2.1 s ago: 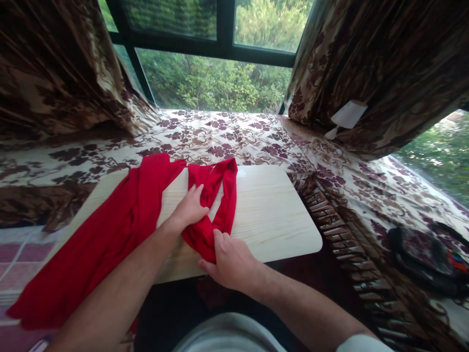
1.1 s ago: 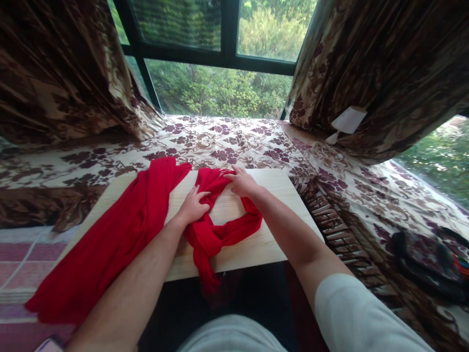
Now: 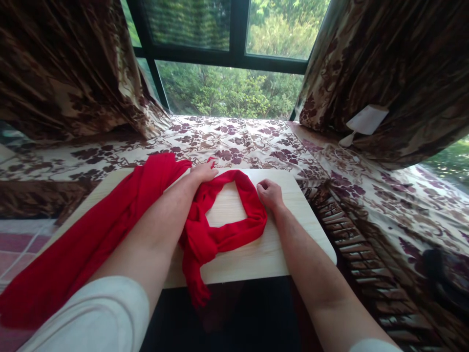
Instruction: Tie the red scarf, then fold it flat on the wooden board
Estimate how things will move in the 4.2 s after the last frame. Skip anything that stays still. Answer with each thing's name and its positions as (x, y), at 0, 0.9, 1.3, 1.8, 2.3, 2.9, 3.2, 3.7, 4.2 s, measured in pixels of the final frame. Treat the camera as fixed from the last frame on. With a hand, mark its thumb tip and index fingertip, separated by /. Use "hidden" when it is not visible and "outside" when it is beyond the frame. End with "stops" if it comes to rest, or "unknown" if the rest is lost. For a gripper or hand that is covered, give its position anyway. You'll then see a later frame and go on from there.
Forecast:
red fringed scarf: hidden (211, 237) (211, 237) (211, 237) (211, 237) (201, 224) (205, 221) (209, 219) (208, 218)
right hand: (259, 186)/(257, 188) (262, 188)/(263, 178) (264, 186)/(266, 178) (266, 185)/(267, 180) (259, 182)/(258, 180) (191, 247)/(207, 234) (207, 237)/(211, 237) (212, 229)/(212, 230) (206, 234)/(215, 234)

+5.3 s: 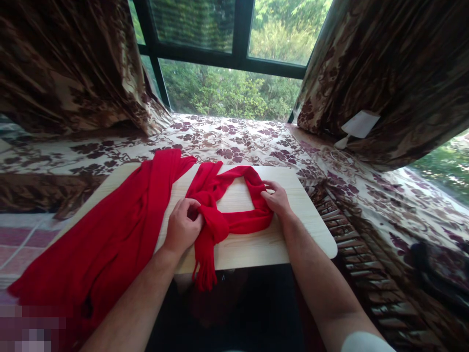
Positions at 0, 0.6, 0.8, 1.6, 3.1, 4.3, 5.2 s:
red fringed scarf: (224, 221) (226, 224) (225, 224) (220, 212) (220, 200) (216, 201) (213, 199)
left hand: (201, 212)/(201, 206) (199, 218)/(204, 217) (201, 219)/(205, 218) (204, 218)/(208, 215) (209, 221)/(217, 215) (210, 222)/(211, 209) (210, 211)/(202, 203)
right hand: (264, 192)/(262, 182) (260, 197)/(255, 184) (258, 198)/(252, 183) (230, 214)/(229, 216) (217, 212)/(218, 212) (209, 199)/(209, 176) (218, 184)/(225, 180)

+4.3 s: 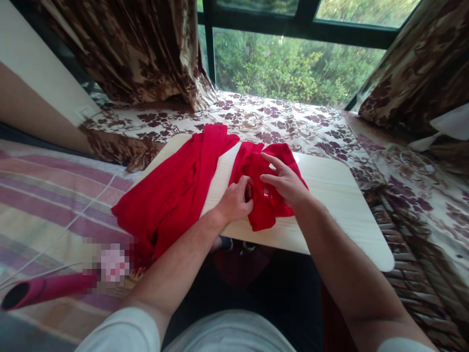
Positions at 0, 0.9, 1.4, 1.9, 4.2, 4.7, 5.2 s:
red fringed scarf: (262, 181) (259, 179) (255, 180) (259, 180) (282, 203) (274, 203) (278, 196)
left hand: (253, 199)/(255, 188) (255, 189)/(248, 180) (237, 174)/(240, 175) (230, 170)/(242, 188) (278, 203)/(271, 184) (252, 169)/(240, 167) (230, 169)/(226, 165)
right hand: (261, 176)/(260, 154) (270, 163)/(277, 161) (267, 182)/(264, 181) unknown

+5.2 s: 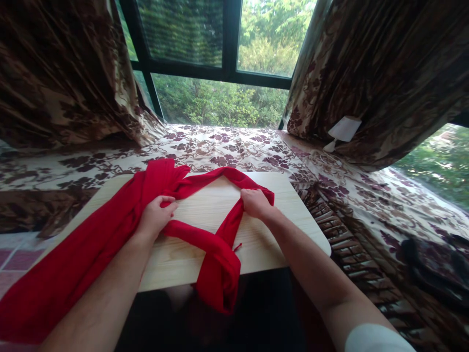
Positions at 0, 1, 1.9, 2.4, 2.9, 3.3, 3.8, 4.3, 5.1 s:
red fringed scarf: (233, 217) (231, 177) (228, 182) (228, 177) (230, 195) (232, 193) (235, 190) (223, 189) (227, 186)
right hand: (245, 202)/(242, 200) (253, 188)/(252, 185) (259, 168)/(260, 175) (266, 174)/(264, 166) unknown

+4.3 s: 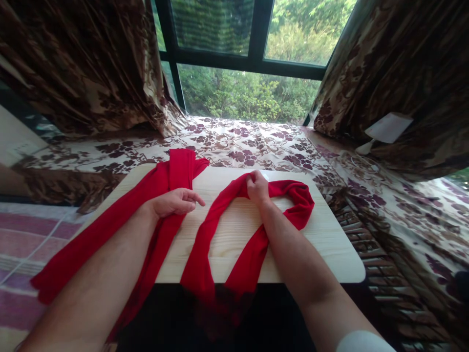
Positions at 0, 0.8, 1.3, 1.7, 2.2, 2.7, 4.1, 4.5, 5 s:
red fringed scarf: (242, 187) (248, 184) (257, 184) (263, 186) (261, 182) (262, 174) (248, 184) (259, 185) (260, 184)
left hand: (197, 208)/(203, 205) (219, 209)/(226, 202) (220, 204)/(226, 206) (211, 208)/(229, 201) (220, 196)/(222, 193) (221, 203)/(228, 196) (218, 192)/(216, 190) (221, 197)/(219, 193) (219, 197)/(215, 192)
right hand: (247, 177)/(246, 180) (258, 171)/(258, 177) (276, 165)/(276, 168) (296, 163)/(295, 171) (275, 168)/(280, 163) (243, 189)/(237, 187) (259, 180)/(254, 168) (230, 199)/(225, 192) (236, 197)/(233, 196)

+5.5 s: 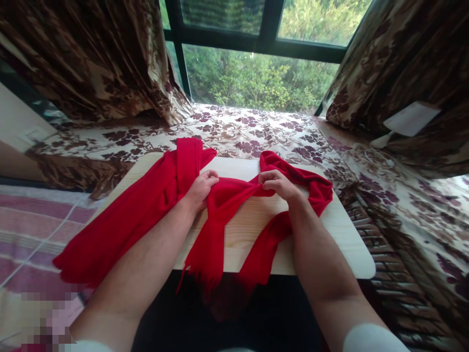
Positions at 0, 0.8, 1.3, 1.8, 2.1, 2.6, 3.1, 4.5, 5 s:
red fringed scarf: (256, 187) (253, 187) (260, 178) (269, 172) (268, 172) (262, 177) (257, 210) (255, 185) (262, 185)
left hand: (222, 181)/(216, 177) (235, 207)/(242, 188) (234, 200)/(234, 194) (218, 233)/(212, 235) (213, 233)/(201, 241) (220, 244)/(222, 238) (201, 243)/(199, 242) (229, 175)/(225, 177) (229, 173)/(224, 176)
right hand: (261, 185)/(264, 189) (258, 178)/(257, 174) (270, 167)/(272, 169) (272, 166)/(271, 170) (272, 167)/(269, 170) (270, 168)/(266, 171) (266, 173)/(263, 174) (272, 180)/(275, 178) (293, 174)/(295, 169)

